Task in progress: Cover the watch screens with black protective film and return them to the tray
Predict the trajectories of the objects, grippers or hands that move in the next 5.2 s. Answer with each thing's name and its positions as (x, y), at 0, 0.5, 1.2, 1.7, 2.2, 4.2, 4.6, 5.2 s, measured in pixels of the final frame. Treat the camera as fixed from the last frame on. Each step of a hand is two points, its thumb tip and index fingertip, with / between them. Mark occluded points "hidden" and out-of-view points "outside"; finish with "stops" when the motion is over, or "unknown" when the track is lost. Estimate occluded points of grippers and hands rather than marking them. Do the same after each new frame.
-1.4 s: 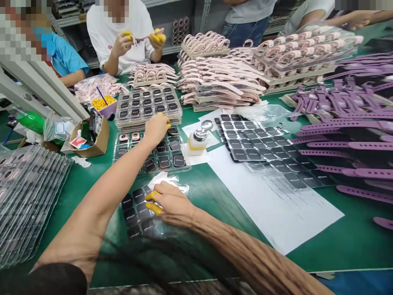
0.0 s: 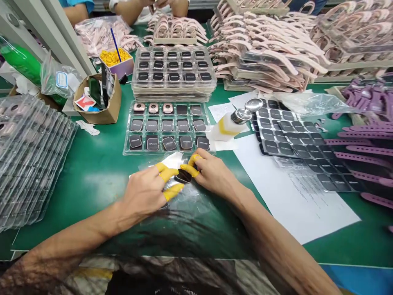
smartwatch body: (183, 175) (183, 181) (161, 167) (159, 174) (164, 167) (163, 166) (169, 173) (169, 174)
white wiping cloth: (173, 160) (173, 160) (191, 164) (168, 172) (187, 164) stops
left hand: (179, 185)/(176, 171) (181, 182)/(184, 176) (173, 180)/(169, 160) (169, 187)/(172, 166) (172, 182)/(168, 160) (170, 180)/(167, 157) (169, 186)/(173, 166) (169, 185)/(175, 166)
right hand: (186, 165)/(194, 172) (194, 168)/(198, 168) (181, 170)/(185, 166) (168, 170)/(169, 172) (172, 190)/(169, 182) unknown

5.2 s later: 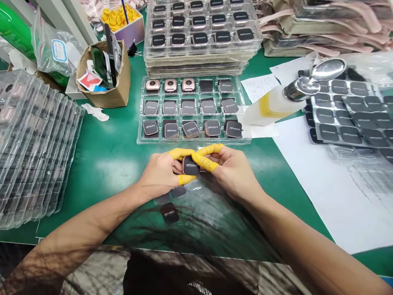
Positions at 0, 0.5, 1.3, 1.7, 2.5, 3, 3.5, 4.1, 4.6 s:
smartwatch body: (190, 166) (187, 161) (205, 84) stops
smartwatch body: (189, 84) (189, 84) hidden hidden (200, 173) (184, 152) (188, 157) (187, 161) (174, 140)
white wiping cloth: (204, 152) (204, 152) (204, 152) (204, 152) (203, 152) (203, 152) (182, 157) (187, 162) (216, 145)
clear backing sheet with black films: (183, 200) (183, 200) (189, 188) (197, 196) (191, 201) (188, 205) (188, 205) (188, 205) (176, 205)
black protective film: (191, 166) (187, 161) (205, 84) stops
left hand: (192, 179)/(197, 157) (197, 178)/(191, 151) (192, 82)/(190, 79) (192, 76)/(191, 79) (212, 189)/(204, 163) (199, 172)/(185, 143) (195, 173)/(190, 150) (194, 177)/(191, 149) (186, 156)/(179, 135)
right hand: (189, 162)/(194, 156) (205, 153)/(205, 146) (190, 178)/(192, 179) (201, 180)/(195, 181) (208, 168)/(203, 167) (222, 155)/(225, 156) (185, 158)/(180, 160) (186, 159)/(185, 156) (175, 191)/(171, 179)

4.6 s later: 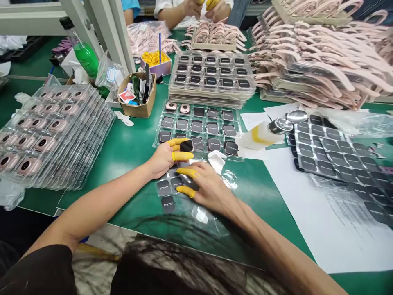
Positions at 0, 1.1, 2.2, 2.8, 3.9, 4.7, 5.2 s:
smartwatch body: (186, 146) (197, 169) (198, 168) (181, 139) (200, 111) stops
smartwatch body: (185, 108) (185, 108) (185, 108) (185, 108) (197, 142) (200, 169) (201, 167)
clear backing sheet with black films: (181, 195) (187, 197) (187, 197) (174, 174) (158, 174) stops
black protective film: hidden (199, 168) (198, 168) (181, 138) (200, 111) stops
left hand: (194, 158)/(190, 143) (200, 181)/(200, 163) (198, 181)/(201, 163) (186, 129)/(176, 130) (204, 137)/(196, 121) (203, 173)/(203, 165) (207, 180)/(205, 162)
right hand: (181, 187)/(178, 176) (198, 166)/(202, 164) (199, 165)/(202, 164) (187, 177)/(185, 176) (219, 170)/(218, 161) (208, 166)/(205, 165) (206, 168)/(204, 159)

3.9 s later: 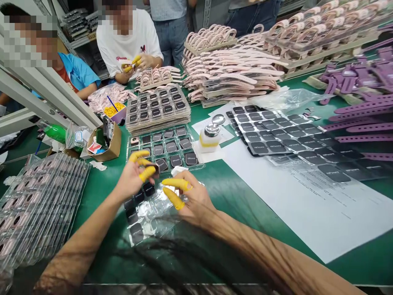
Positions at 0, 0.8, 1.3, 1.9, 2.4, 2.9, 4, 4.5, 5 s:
smartwatch body: (153, 170) (167, 191) (163, 190) (163, 191) (158, 188) (160, 187) (151, 181) (164, 192) (166, 192)
black protective film: hidden hidden hidden (129, 229) (129, 229) (129, 229) (130, 221) (156, 191) (157, 192)
left hand: (157, 164)/(150, 151) (167, 195)/(170, 186) (168, 202)/(167, 183) (163, 197)/(164, 180) (166, 200)/(161, 182) (165, 200)/(162, 180) (158, 194)/(154, 177) (168, 203)/(168, 184) (169, 203)/(169, 186)
right hand: (168, 190)/(162, 184) (173, 185)/(173, 185) (168, 189)/(166, 181) (165, 188)/(164, 184) (165, 193)/(167, 193) (171, 177)/(171, 178) (149, 220)/(139, 222) (161, 190)/(169, 182) (160, 193)/(168, 187)

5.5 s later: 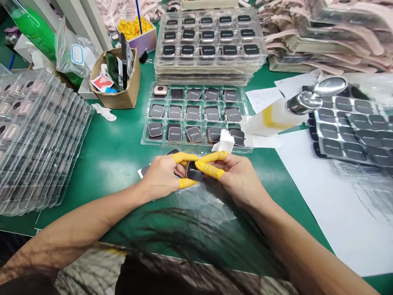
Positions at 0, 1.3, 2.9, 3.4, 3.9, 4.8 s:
smartwatch body: (194, 170) (194, 171) (191, 171) (184, 117) (175, 88) (177, 92)
clear backing sheet with black films: (187, 197) (187, 197) (187, 197) (187, 197) (189, 184) (179, 187)
black protective film: (195, 170) (195, 171) (192, 171) (183, 117) (175, 88) (177, 92)
left hand: (196, 183)/(197, 163) (196, 184)/(197, 163) (196, 186)/(193, 161) (188, 129)/(179, 105) (178, 89)/(171, 87) (159, 88)/(157, 92)

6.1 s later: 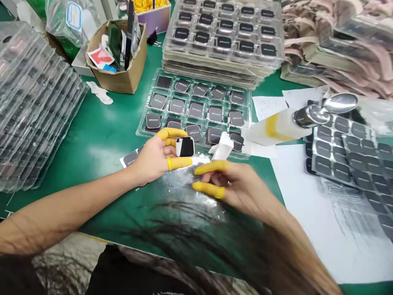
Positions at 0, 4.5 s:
left hand: (194, 167)/(185, 139) (192, 218)/(190, 185)
right hand: (199, 183)/(200, 174) (211, 181)/(214, 173)

